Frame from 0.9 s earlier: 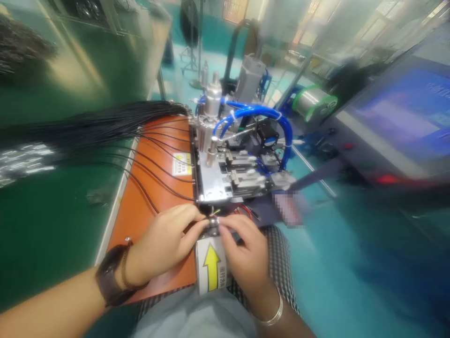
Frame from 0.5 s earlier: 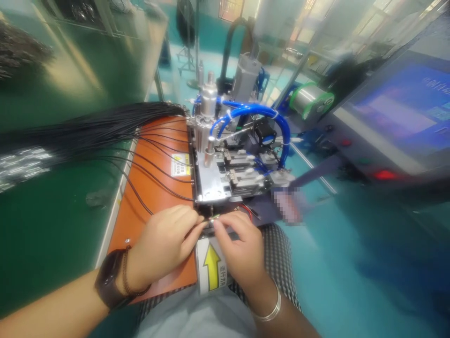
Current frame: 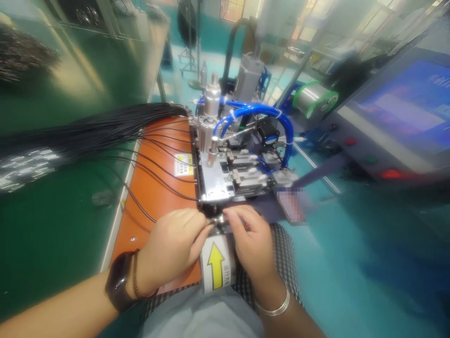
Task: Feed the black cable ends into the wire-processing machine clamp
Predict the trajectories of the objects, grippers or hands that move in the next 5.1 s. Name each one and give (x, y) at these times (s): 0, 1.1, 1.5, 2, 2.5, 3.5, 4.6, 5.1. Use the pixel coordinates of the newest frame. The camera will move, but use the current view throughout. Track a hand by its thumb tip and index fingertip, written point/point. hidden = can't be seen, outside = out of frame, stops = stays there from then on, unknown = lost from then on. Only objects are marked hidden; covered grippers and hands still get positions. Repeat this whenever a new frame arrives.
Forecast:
black cable: (141, 207) (151, 205) (149, 209) (151, 211) (150, 211) (148, 206) (153, 208) (153, 207)
left hand: (208, 226)/(202, 234) (199, 232)/(220, 221) (196, 235)/(222, 219) (193, 243)/(221, 218) (196, 244)/(221, 218) (192, 236)/(202, 233) (187, 250)/(197, 237) (186, 248)/(195, 243)
right hand: (229, 213)/(222, 215) (228, 221)/(225, 225) (226, 221)/(227, 225) (227, 217)/(226, 219) (226, 218)/(225, 221) (226, 216)/(226, 218) (282, 207)/(297, 191) (281, 205)/(287, 191)

